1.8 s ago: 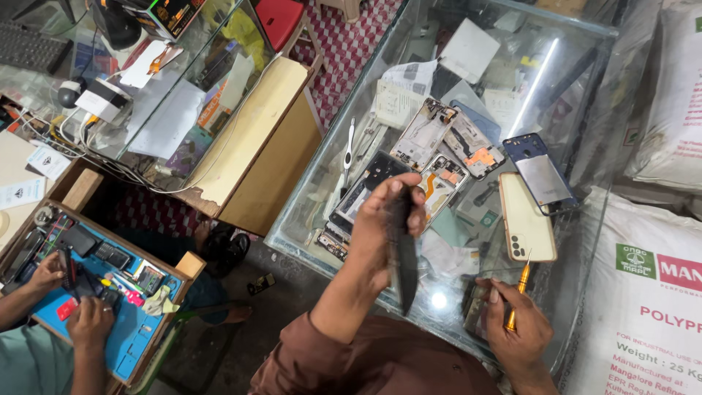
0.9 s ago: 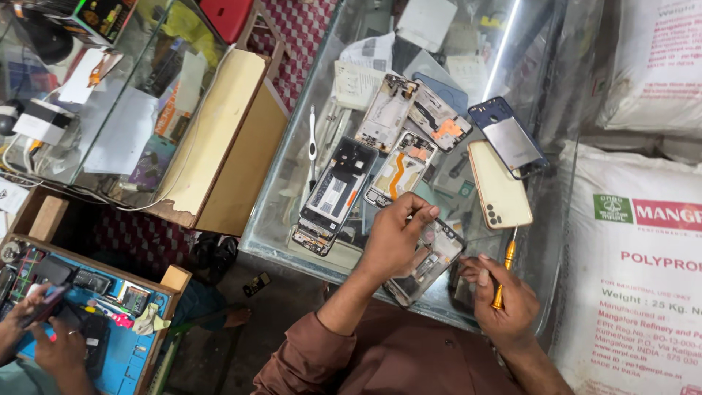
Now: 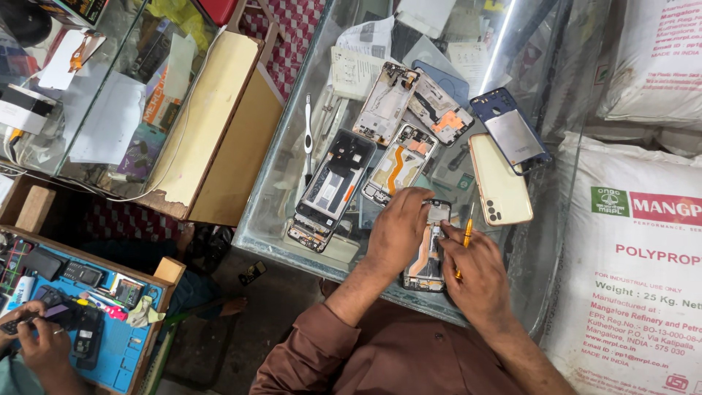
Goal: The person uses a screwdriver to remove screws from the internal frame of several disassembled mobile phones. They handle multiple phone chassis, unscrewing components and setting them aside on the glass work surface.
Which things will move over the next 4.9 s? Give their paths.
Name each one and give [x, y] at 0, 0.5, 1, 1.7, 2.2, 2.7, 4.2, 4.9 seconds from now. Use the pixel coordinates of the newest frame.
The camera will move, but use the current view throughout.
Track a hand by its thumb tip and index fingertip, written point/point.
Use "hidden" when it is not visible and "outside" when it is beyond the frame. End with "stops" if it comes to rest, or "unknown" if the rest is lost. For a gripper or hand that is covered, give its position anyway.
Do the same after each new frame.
orange-gold screwdriver: [466, 239] [466, 238] [490, 245] [453, 245] [461, 248] [458, 263] [470, 248] [423, 292]
black phone frame with copper ribbon: [428, 246] [430, 245] [427, 245] [426, 232] [435, 225] [437, 220] [449, 196] [449, 196]
white phone frame with orange ribbon: [398, 165] [398, 165] [398, 165] [398, 165] [400, 165] [394, 173] [402, 227] [403, 226]
left hand: [428, 207]/[428, 194] [420, 217]/[426, 202] [390, 208]/[380, 190] [391, 213]/[385, 206] [395, 225]/[389, 201] [377, 219]/[383, 213] [411, 261]/[382, 202] [417, 260]/[385, 202]
right hand: [447, 252]/[444, 238] [449, 249]/[448, 242] [471, 251]/[466, 233] [441, 260]/[432, 241] [446, 262]/[439, 244] [446, 278]/[438, 262] [479, 261]/[475, 236] [426, 287]/[430, 266]

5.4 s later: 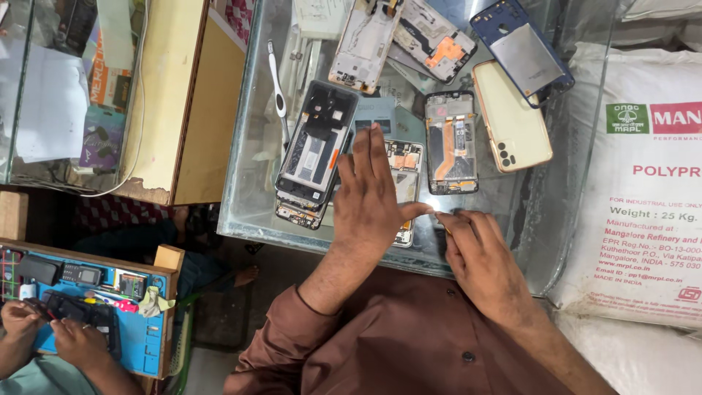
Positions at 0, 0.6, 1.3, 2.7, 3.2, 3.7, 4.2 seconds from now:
orange-gold screwdriver: [444, 228] [467, 237] [480, 208] [501, 186] [503, 202] [497, 205] [503, 198]
white phone frame with orange ribbon: [403, 192] [398, 207] [412, 220] [428, 210] [419, 216] stops
left hand: [429, 211]/[371, 129] [425, 199]/[376, 154] [428, 187]/[415, 161] [429, 171]/[436, 157] [421, 173]/[432, 165] stops
right hand: [450, 241]/[441, 214] [465, 220]/[457, 205] [485, 212]/[480, 179] [479, 180]/[481, 166] [472, 187]/[474, 181] [464, 188]/[470, 181] [471, 187]/[472, 178]

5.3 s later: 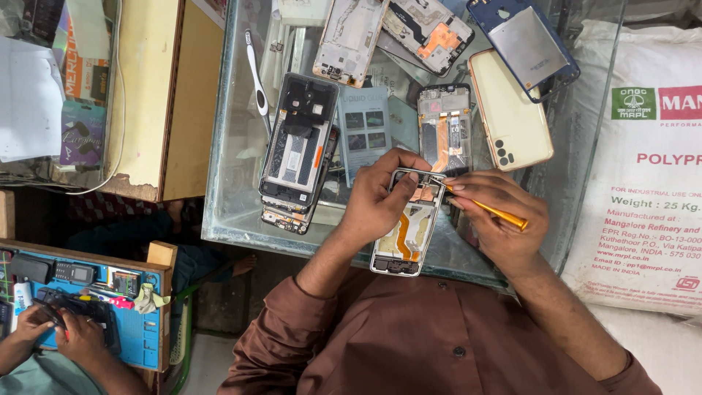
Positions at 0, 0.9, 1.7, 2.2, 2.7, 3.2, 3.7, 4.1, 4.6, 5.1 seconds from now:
orange-gold screwdriver: [488, 208] [489, 194] [490, 194] [491, 193] [491, 193] [491, 194] [496, 193] [504, 185] [508, 186] [501, 191]
left hand: [412, 175]/[422, 167] [413, 175]/[422, 167] [411, 176]/[421, 169] [411, 176]/[420, 169] [412, 175]/[420, 169] [408, 175]/[420, 167] [413, 175]/[424, 162] [422, 182]/[431, 163] [396, 177]/[406, 150] [442, 213]/[430, 176]
right hand: [459, 197]/[461, 187] [466, 190]/[457, 179] [466, 189]/[459, 181] [466, 188]/[458, 180] [466, 189]/[459, 181] [467, 187]/[459, 181] [475, 193]/[468, 181] [486, 186]/[483, 175] [491, 188]/[485, 177] [483, 198]/[476, 185]

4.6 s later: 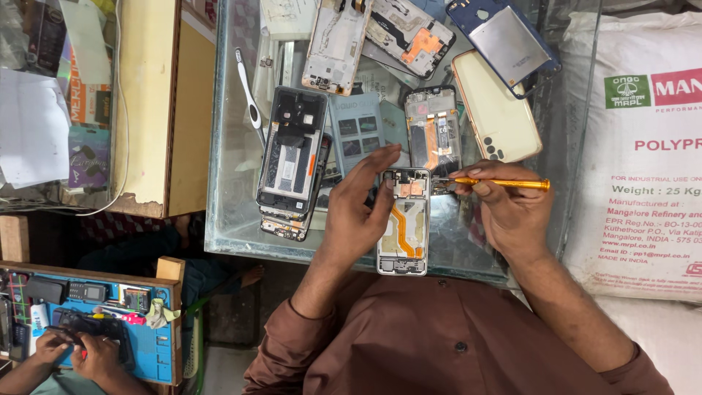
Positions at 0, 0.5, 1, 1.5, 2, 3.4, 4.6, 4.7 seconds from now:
orange-gold screwdriver: [500, 183] [493, 189] [486, 194] [495, 185] [495, 183] [500, 186] [470, 217] [475, 209]
white phone frame with orange ribbon: [404, 222] [402, 222] [402, 222] [402, 222] [402, 222] [402, 222] [333, 178] [294, 162]
left hand: [389, 180]/[397, 153] [435, 214]/[421, 179] [424, 206]/[419, 191] [381, 183]/[377, 173] [262, 112]/[263, 102] [370, 200]/[353, 189] [348, 212]/[292, 172] [311, 187]/[231, 158]
right hand: [483, 187]/[477, 176] [476, 196]/[468, 185] [471, 201]/[462, 191] [481, 192]/[472, 181] [480, 188]/[473, 180] [486, 177]/[474, 167] [452, 219]/[440, 199] [454, 212]/[443, 189]

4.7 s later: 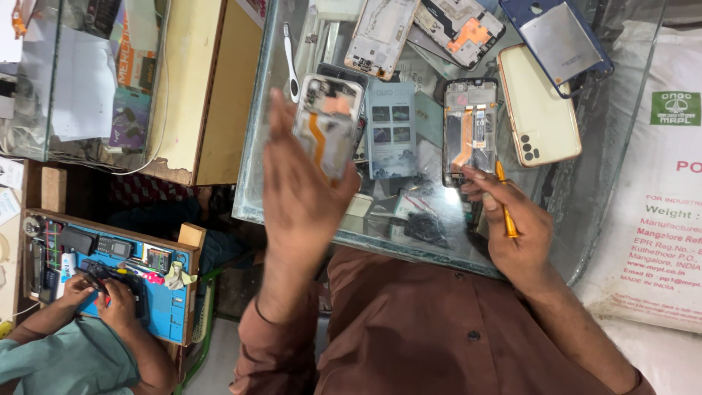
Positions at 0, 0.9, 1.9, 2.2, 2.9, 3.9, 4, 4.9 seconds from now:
orange-gold screwdriver: [505, 195] [492, 193] [491, 210] [538, 207] [521, 201] [514, 209] [514, 201] [521, 193]
black phone frame with copper ribbon: [469, 132] [464, 127] [463, 134] [463, 161] [454, 188] [424, 169] [426, 167] [432, 162]
white phone frame with orange ribbon: [327, 129] [329, 123] [321, 144] stops
left hand: [341, 157]/[271, 113] [347, 161]/[281, 99] [451, 172]/[427, 126] [479, 200]/[439, 130] [439, 200]/[432, 153] [386, 108]/[451, 125] [386, 110]/[458, 112] [421, 148]/[428, 122]
right hand: [482, 196]/[474, 172] [472, 192]/[464, 171] [474, 206]/[465, 188] [517, 202]/[512, 183] [499, 197]/[495, 182] [495, 202]/[481, 185] [471, 211]/[486, 188] [483, 199]/[497, 193]

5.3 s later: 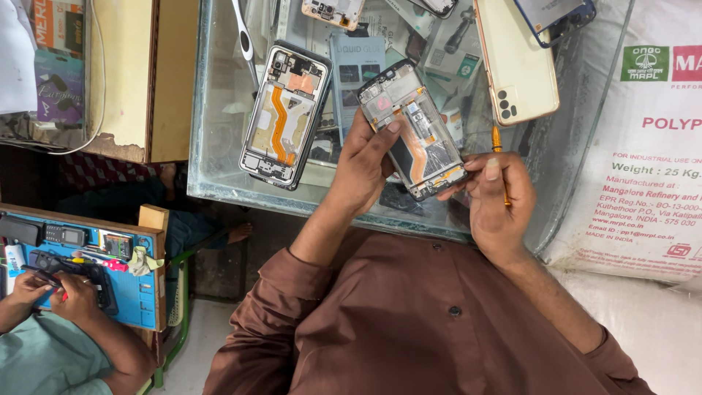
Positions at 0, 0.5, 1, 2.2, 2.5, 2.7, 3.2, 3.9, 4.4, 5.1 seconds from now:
orange-gold screwdriver: [500, 162] [498, 162] [496, 161] [500, 162] [543, 151] [541, 135] [520, 142] [524, 149] [519, 147] [523, 175]
black phone frame with copper ribbon: [412, 129] [425, 161] [427, 160] [436, 148] [422, 132] [412, 130] [400, 118] [414, 118] stops
cream phone case with gold rim: [516, 60] [516, 60] [516, 60] [516, 60] [516, 60] [513, 64] [498, 68] [507, 75] [511, 70] [524, 46]
silver phone frame with rose-gold rim: [333, 11] [333, 11] [333, 11] [333, 11] [333, 11] [333, 11] [333, 11] outside outside [483, 181]
left hand: [394, 125]/[396, 97] [418, 155]/[424, 132] [420, 157]/[427, 132] [423, 144]/[411, 95] [401, 132]/[378, 81] [388, 126]/[365, 80] [386, 122]/[368, 87] [367, 28]/outside [371, 36]/outside [440, 181]/[459, 154]
right hand: [495, 167]/[475, 165] [464, 166]/[471, 163] [458, 168]/[468, 163] [461, 163]/[470, 156] [503, 151]/[514, 138] [502, 143]/[511, 126] [484, 147]/[490, 135] [487, 151]/[492, 140] [484, 151]/[490, 137] [461, 232]/[491, 174]

